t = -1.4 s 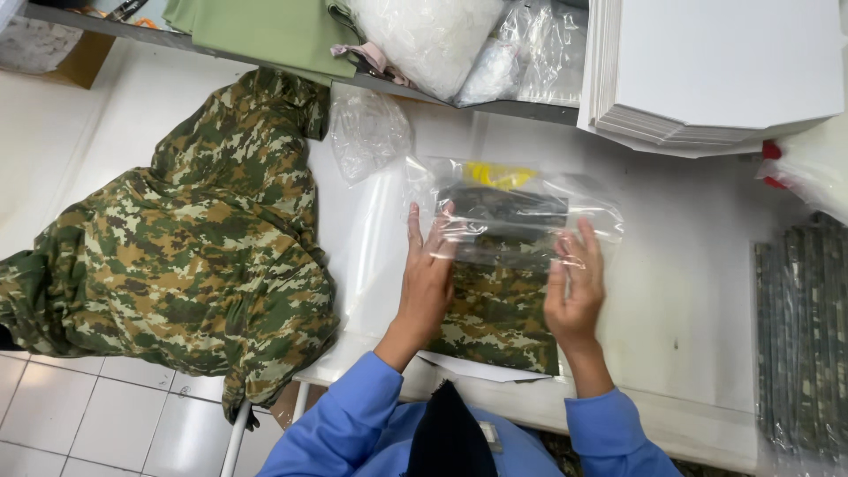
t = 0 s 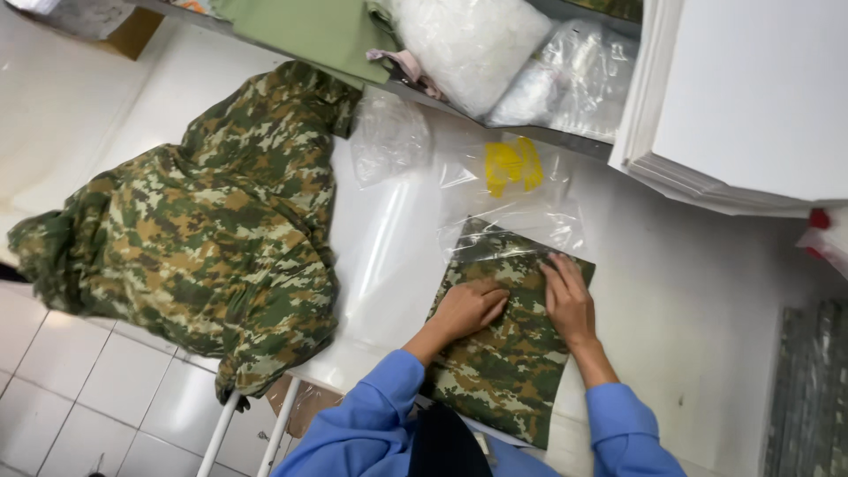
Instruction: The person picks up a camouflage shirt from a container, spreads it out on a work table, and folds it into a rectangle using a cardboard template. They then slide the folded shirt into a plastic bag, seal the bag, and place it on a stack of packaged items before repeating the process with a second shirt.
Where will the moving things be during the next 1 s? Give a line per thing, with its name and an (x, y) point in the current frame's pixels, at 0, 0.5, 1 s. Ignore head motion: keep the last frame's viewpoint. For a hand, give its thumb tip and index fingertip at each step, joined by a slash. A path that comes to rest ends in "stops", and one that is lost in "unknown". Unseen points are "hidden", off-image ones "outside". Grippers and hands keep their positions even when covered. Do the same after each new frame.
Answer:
left hand: (510, 306)/(513, 289) (571, 255)/(571, 252) (582, 251)/(580, 247)
right hand: (554, 284)/(550, 267) (571, 291)/(579, 287) (576, 295)/(586, 287)

